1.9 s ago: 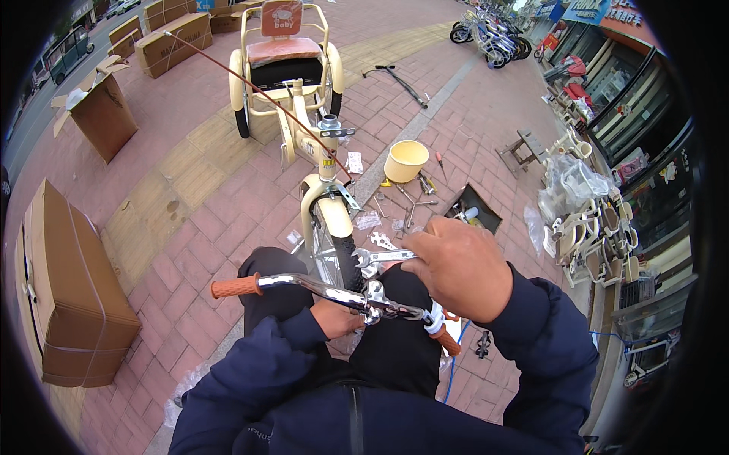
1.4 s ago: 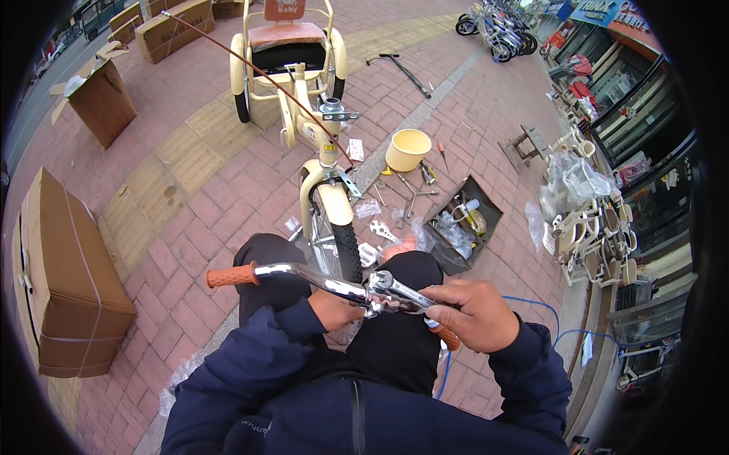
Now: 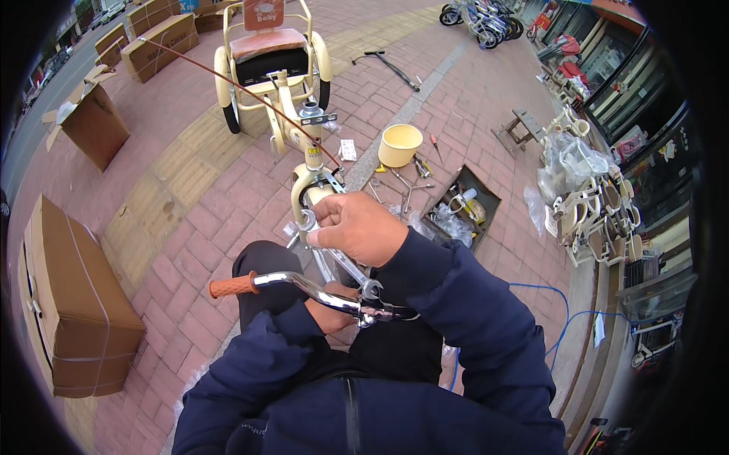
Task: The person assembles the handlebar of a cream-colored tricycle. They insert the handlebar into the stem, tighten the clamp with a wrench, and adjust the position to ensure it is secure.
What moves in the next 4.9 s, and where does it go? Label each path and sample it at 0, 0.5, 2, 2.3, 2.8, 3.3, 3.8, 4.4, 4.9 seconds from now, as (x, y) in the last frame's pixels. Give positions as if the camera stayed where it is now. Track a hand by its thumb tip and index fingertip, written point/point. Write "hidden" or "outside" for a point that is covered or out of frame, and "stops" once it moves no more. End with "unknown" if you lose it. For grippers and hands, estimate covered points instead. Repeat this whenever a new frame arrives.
silver open-end wrench: (342, 257) (381, 268) (369, 305) (372, 302) (371, 289) (376, 301) (377, 294) (373, 299) (377, 295)
right hand: (309, 237)/(311, 224) (371, 282)/(385, 266) (376, 309)/(363, 298) (378, 308)/(365, 292) (379, 304)/(389, 291) (384, 310)/(379, 294) (386, 303)/(389, 292) (383, 308)/(384, 291) (388, 304)/(393, 294)

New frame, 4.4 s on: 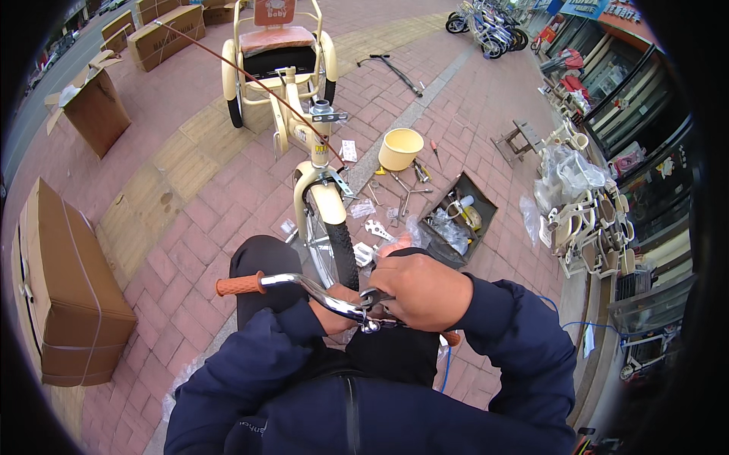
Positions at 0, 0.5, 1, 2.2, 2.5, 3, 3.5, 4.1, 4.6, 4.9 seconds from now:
chrome handlebar with orange grips: (367, 316) (369, 316) (371, 313) (374, 316) (373, 315) (376, 316) (306, 276) (378, 309) (370, 309) (368, 311)
silver open-end wrench: (374, 298) (377, 294) (379, 289) (415, 274) (412, 275) (410, 281) (307, 302) (438, 271) (392, 287) (389, 291)
right hand: (384, 307)/(385, 291) (388, 303)/(393, 294) (388, 299)/(392, 288) (444, 242)/(430, 248) (442, 252)/(430, 255) (437, 257)/(428, 264) (328, 309)/(320, 287) (470, 258)/(451, 260) (382, 295)/(385, 282) (382, 300)/(381, 286)

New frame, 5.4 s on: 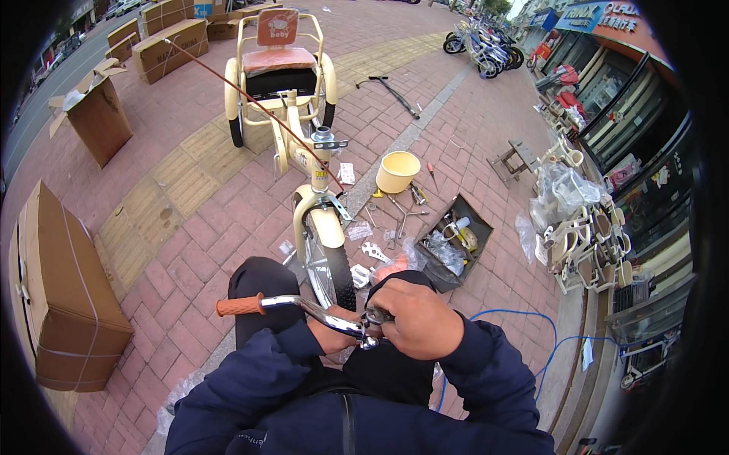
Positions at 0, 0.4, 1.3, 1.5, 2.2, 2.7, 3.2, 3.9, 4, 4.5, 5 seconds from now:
silver open-end wrench: (377, 315) (378, 314) (425, 304) (435, 312) (423, 315) (413, 323) (373, 288) (435, 290) (425, 290) (411, 295) (388, 283)
right hand: (374, 325)/(378, 310) (375, 324)/(382, 309) (474, 282)/(444, 291) (485, 294)/(455, 298) (468, 307)/(437, 309) (442, 323)/(431, 315) (367, 256)/(366, 260) (447, 257)/(445, 247) (447, 260)/(442, 260) (438, 275)/(429, 275) (394, 254)/(386, 260)

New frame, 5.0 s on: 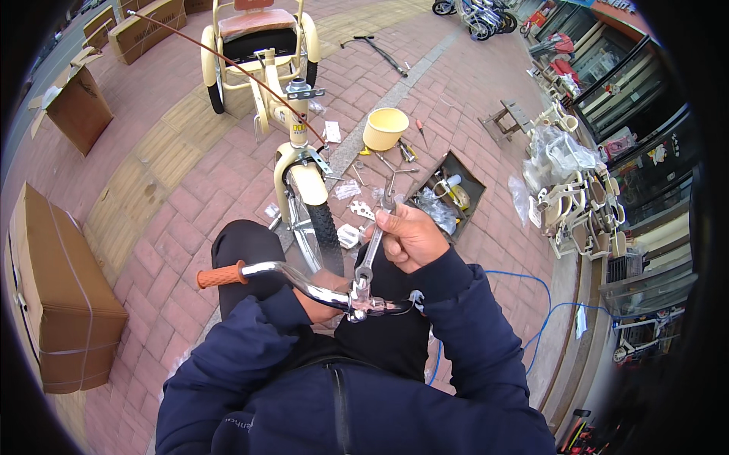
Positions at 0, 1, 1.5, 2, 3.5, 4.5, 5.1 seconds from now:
chrome handlebar with orange grips: (358, 305) (359, 266) (358, 258) (362, 275) (368, 290) (370, 283) (371, 296)
silver open-end wrench: (375, 241) (370, 230) (364, 220) (373, 237) (376, 264) (391, 240) (416, 270)
left hand: (357, 304)/(354, 299) (361, 287)/(361, 293) (336, 316)/(345, 307) (368, 296)/(353, 306) (369, 294)/(373, 286) (367, 297)/(369, 287) (369, 298)/(370, 292)
right hand: (380, 209)/(372, 217) (366, 245)/(388, 239) (359, 238)/(378, 233) (366, 253)/(383, 245) (380, 272)/(375, 257) (381, 247)/(383, 244) (444, 253)/(435, 262)

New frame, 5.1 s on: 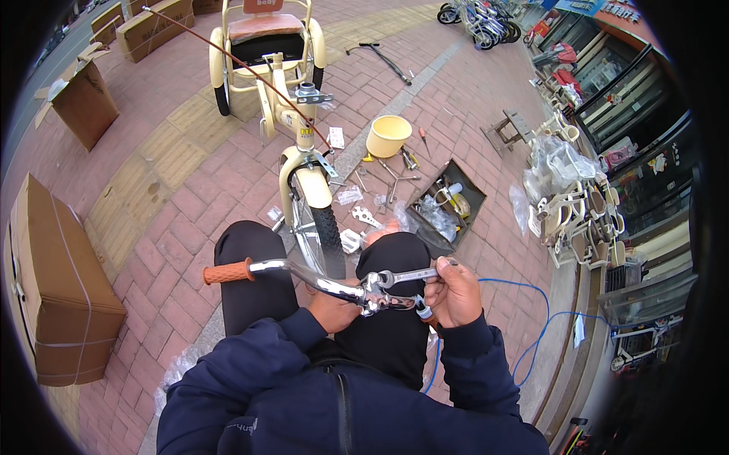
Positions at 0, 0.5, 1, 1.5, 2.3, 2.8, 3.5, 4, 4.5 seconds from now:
chrome handlebar with orange grips: (371, 299) (366, 319) (352, 314) (365, 303) (361, 303) (359, 307) (364, 305) (362, 310) (362, 314)
silver open-end wrench: (417, 274) (391, 264) (265, 299) (371, 326) (404, 284) (345, 254) (411, 303) (404, 258) (395, 264)
left hand: (370, 301)/(371, 295) (375, 312)/(357, 311) (369, 319)/(363, 307) (368, 303)/(366, 301) (355, 302)/(360, 295) (360, 303)/(358, 297) (362, 302)/(363, 296) (362, 305)/(363, 299) (361, 307)/(359, 304)
right hand: (444, 258)/(436, 267) (396, 231)/(395, 243) (288, 309)/(276, 299) (366, 376)/(363, 361) (429, 296)/(424, 280) (328, 235)/(319, 214) (433, 337)/(420, 318) (435, 240)/(420, 225) (413, 242)/(399, 234)

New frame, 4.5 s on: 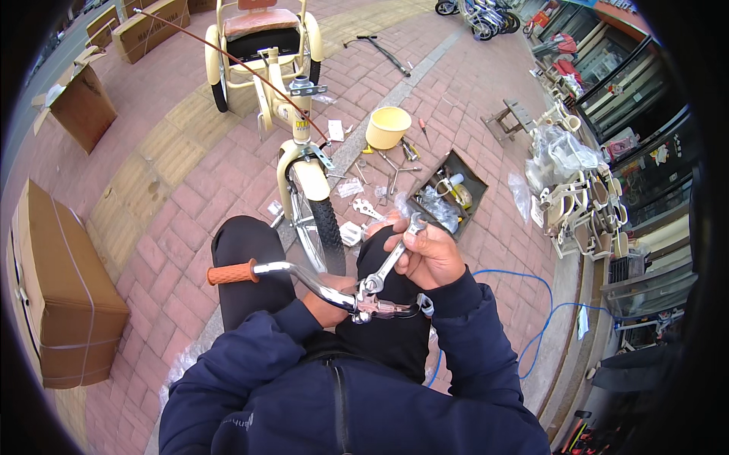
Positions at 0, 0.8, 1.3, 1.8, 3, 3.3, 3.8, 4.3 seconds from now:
chrome handlebar with orange grips: (363, 307) (356, 300) (356, 302) (359, 302) (352, 302) (353, 304) (350, 299) (354, 297)
silver open-end wrench: (394, 256) (373, 279) (364, 284) (370, 278) (366, 279) (363, 282) (366, 274) (379, 279)
right hand: (412, 233)/(398, 226) (369, 285)/(373, 271) (371, 294)/(367, 281) (366, 287)/(380, 278) (366, 286)/(374, 276) (367, 292)/(369, 278) (368, 284)/(374, 272) (370, 307)/(368, 266)

